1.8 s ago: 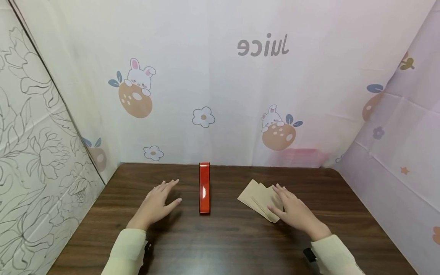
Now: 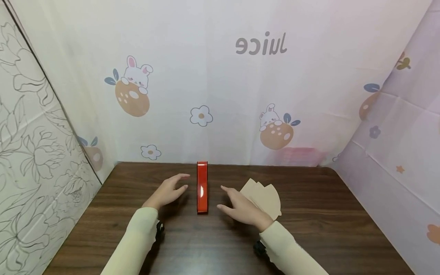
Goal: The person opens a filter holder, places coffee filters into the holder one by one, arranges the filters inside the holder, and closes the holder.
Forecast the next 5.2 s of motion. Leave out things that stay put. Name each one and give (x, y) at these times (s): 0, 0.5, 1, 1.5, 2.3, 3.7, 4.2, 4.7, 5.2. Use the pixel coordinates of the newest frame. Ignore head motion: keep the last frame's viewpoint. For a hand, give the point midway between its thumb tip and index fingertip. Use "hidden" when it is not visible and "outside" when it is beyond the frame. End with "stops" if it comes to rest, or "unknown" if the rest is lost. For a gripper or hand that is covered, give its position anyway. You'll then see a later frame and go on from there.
left hand: (195, 182) (197, 180) (203, 176) (205, 176) (205, 177) (205, 179) (206, 181) (207, 182) (209, 185)
right hand: (226, 197) (218, 197) (212, 196) (209, 195) (204, 196) (204, 201) (207, 204) (208, 205) (213, 208)

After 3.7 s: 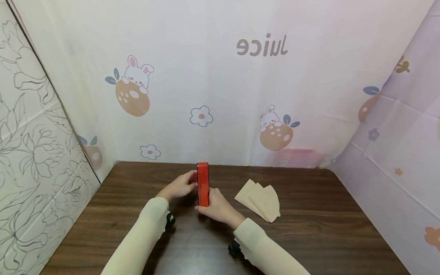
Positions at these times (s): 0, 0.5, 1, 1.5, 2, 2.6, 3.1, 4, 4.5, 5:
orange filter holder with translucent lid: (203, 186) (204, 187) (205, 188) (208, 191) (211, 194) (213, 197) (216, 202) (218, 208) (218, 209) (219, 213)
left hand: (205, 179) (205, 181) (206, 182) (209, 185) (211, 187) (213, 192) (215, 199) (216, 204) (215, 207) (215, 212)
right hand: (204, 201) (206, 204) (207, 206) (212, 208) (218, 209) (224, 213) (230, 218) (234, 218) stops

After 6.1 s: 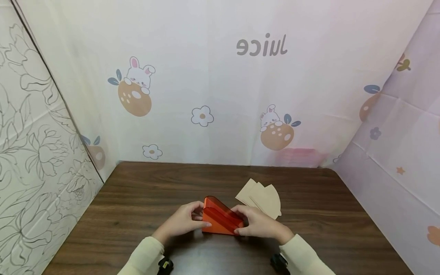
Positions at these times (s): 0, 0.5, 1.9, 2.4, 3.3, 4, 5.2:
right hand: (238, 225) (238, 226) (238, 227) (233, 222) (219, 211) (211, 210) (212, 210)

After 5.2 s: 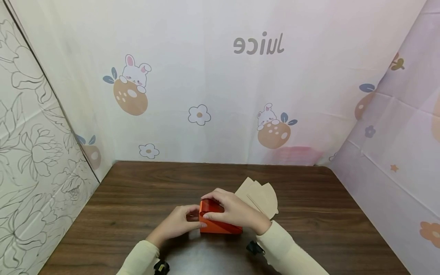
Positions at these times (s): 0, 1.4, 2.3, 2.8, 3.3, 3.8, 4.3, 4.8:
right hand: (209, 209) (225, 205) (246, 204) (259, 206) (267, 208) (273, 210) (276, 212) (277, 212)

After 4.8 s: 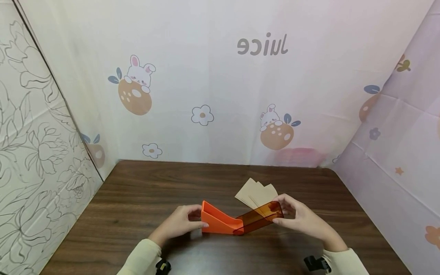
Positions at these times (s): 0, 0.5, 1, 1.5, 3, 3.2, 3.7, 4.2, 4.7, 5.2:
right hand: (280, 214) (280, 213) (281, 209) (284, 204) (281, 196) (281, 195) (283, 195) (283, 196) (282, 197) (282, 200)

